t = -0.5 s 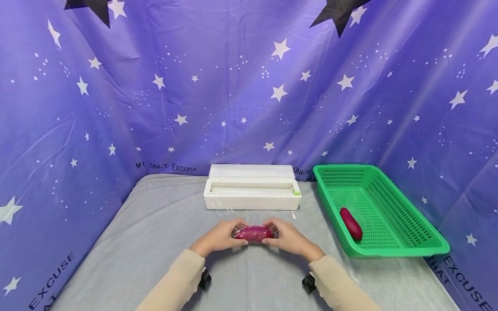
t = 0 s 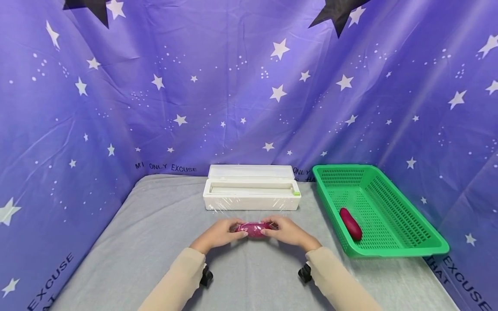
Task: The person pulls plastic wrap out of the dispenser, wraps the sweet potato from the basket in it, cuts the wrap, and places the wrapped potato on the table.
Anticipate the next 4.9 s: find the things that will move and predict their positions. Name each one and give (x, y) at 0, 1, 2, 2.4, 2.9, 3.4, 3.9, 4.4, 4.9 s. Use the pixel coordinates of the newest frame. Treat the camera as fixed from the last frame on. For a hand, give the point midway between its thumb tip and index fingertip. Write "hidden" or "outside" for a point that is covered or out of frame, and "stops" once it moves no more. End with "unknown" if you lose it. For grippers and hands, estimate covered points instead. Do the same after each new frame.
purple sweet potato in plastic wrap: (254, 230) (253, 222) (255, 219) (255, 216) stops
left hand: (250, 230) (247, 223) (255, 219) (255, 215) (256, 212) (253, 211) (230, 195) (211, 186) (212, 190)
right hand: (264, 228) (264, 218) (270, 216) (270, 211) (264, 213) stops

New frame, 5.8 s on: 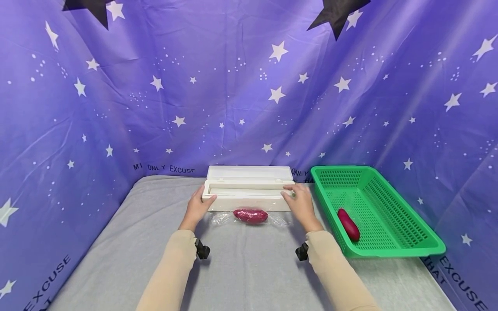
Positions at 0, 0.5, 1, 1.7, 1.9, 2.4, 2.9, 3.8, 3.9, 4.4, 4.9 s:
green slide cutter: (294, 195) (295, 195) (294, 195) (291, 195) (290, 195) (286, 195) (283, 195) (279, 195) stops
right hand: (286, 191) (296, 195) (295, 195) (293, 196) (293, 197) (291, 196) (289, 195) (286, 195) (285, 195) stops

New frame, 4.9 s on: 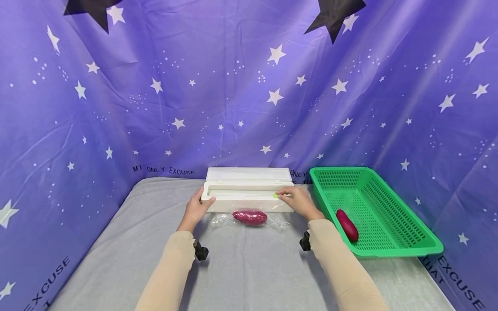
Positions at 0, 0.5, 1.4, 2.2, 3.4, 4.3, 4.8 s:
green slide cutter: (275, 195) (270, 196) (260, 195) (250, 196) (233, 196) (223, 196) (216, 196)
right hand: (281, 196) (275, 196) (264, 196) (255, 197) (237, 197) (227, 197) (220, 197)

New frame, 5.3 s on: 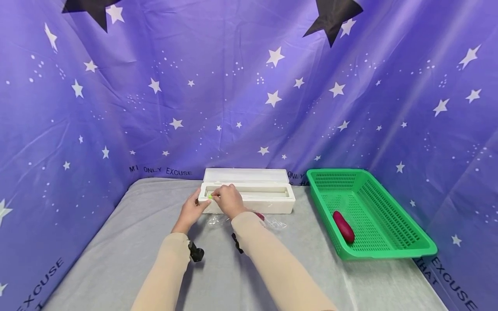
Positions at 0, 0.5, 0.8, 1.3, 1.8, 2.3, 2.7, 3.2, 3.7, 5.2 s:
purple sweet potato in plastic wrap: (259, 216) (259, 216) (259, 216) (259, 216) (259, 216) (259, 216) (259, 216) (259, 216) (247, 220) (248, 222)
left hand: (207, 194) (207, 194) (207, 194) (207, 194) (207, 194) (208, 194) (213, 190) (233, 204) (239, 215) (239, 220)
right hand: (214, 197) (212, 196) (208, 196) (206, 194) (216, 192) (233, 191) (240, 194) (251, 205) (262, 215) (261, 224)

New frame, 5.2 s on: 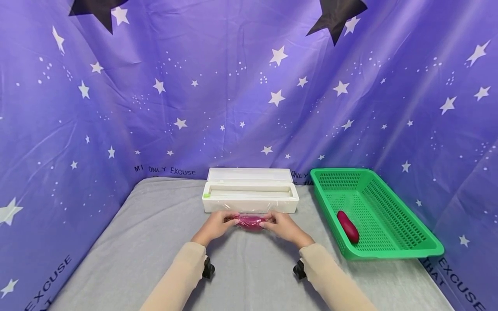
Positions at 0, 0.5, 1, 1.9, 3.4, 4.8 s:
purple sweet potato in plastic wrap: (251, 221) (250, 224) (252, 225) (254, 232) stops
left hand: (242, 219) (242, 220) (242, 220) (245, 231) (252, 241) (248, 239)
right hand: (264, 223) (264, 226) (264, 228) (270, 234) (274, 233) (265, 240)

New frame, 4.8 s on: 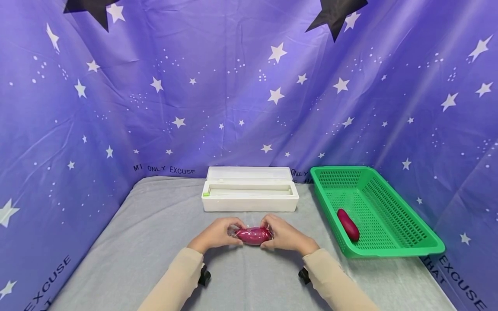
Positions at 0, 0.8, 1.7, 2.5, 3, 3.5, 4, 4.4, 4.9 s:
left hand: (248, 238) (246, 231) (245, 225) (247, 220) (254, 234) (255, 238) (256, 256) (261, 250) (258, 244)
right hand: (265, 239) (266, 234) (266, 225) (261, 221) (262, 229) (262, 233) (263, 232) (263, 232) (264, 243)

